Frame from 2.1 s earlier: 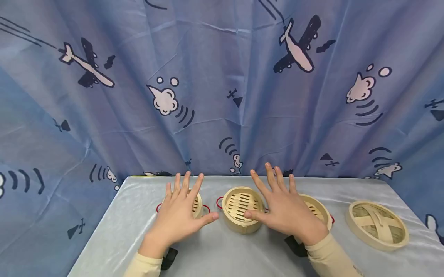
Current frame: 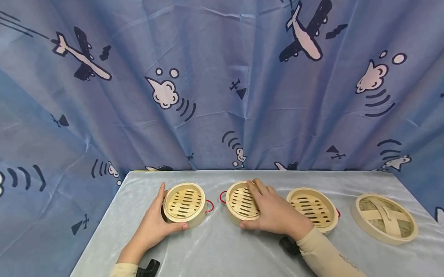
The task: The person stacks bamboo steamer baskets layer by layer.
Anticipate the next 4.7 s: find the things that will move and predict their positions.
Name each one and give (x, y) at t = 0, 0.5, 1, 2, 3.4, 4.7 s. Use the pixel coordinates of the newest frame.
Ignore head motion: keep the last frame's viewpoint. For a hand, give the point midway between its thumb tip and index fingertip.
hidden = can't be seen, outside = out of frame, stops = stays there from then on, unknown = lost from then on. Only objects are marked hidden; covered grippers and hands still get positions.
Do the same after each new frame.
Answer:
bamboo steamer basket with red handles: (244, 202) (245, 202) (245, 202) (244, 199) (197, 194) (178, 195)
right hand: (251, 201) (252, 200) (252, 200) (250, 195) (204, 189) (184, 190)

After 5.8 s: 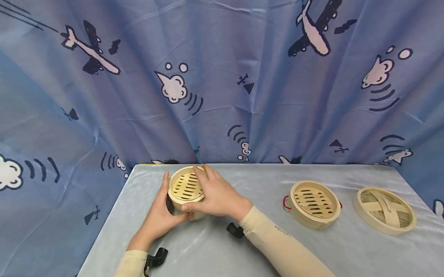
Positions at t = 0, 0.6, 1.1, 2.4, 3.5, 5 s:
right hand: (197, 185) (214, 178) (237, 171) (296, 186) (321, 197) (322, 196)

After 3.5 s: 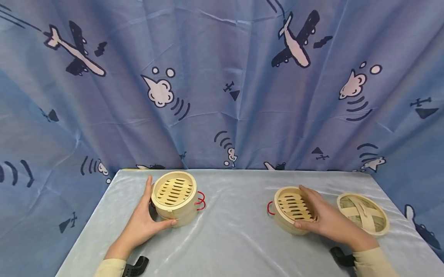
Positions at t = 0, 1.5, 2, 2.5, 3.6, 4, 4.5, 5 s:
bamboo steamer basket with red handles: (296, 209) (295, 209) (293, 208) (290, 207) (273, 200) (266, 198) (254, 194) (239, 192)
right hand: (303, 202) (304, 200) (303, 200) (299, 200) (284, 192) (278, 190) (265, 187) (251, 185)

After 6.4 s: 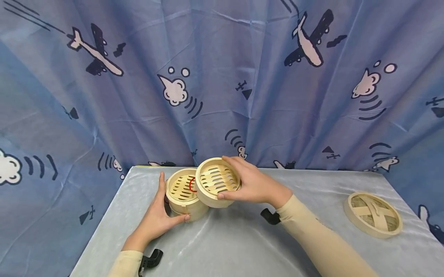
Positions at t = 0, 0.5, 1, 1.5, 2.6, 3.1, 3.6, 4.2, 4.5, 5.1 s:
bamboo steamer basket with red handles: (217, 182) (206, 180) (193, 180) (186, 180) stops
right hand: (228, 175) (216, 172) (204, 172) (195, 172) (192, 172) (193, 172) (196, 172) (219, 168) (236, 171) (271, 177)

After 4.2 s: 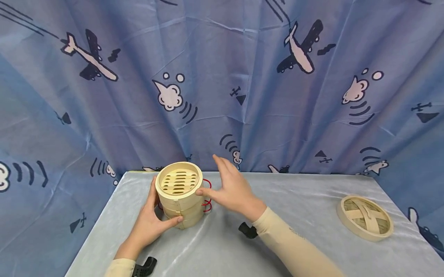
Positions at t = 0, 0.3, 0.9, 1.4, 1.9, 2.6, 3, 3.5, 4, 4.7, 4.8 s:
woven bamboo steamer lid: (366, 217) (366, 217) (366, 217) (366, 217) (366, 217) (366, 217) (362, 215) (363, 215) (363, 215) (355, 210) (353, 209)
right hand: (213, 172) (231, 175) (265, 180) (292, 184) (322, 188) (352, 197) (359, 205) (359, 206) (359, 206) (352, 202) (349, 201)

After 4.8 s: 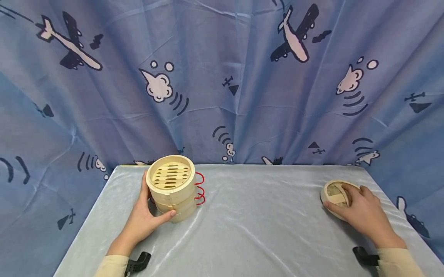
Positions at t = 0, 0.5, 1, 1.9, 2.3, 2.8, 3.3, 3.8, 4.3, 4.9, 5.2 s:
woven bamboo steamer lid: (345, 201) (332, 195) (324, 191) (301, 185) (288, 180) (273, 175) (256, 169) (234, 163) (217, 163) (203, 166) (192, 168)
right hand: (341, 192) (329, 188) (320, 186) (300, 180) (287, 176) (271, 173) (256, 169) (236, 164) (219, 165) (204, 168) (194, 171)

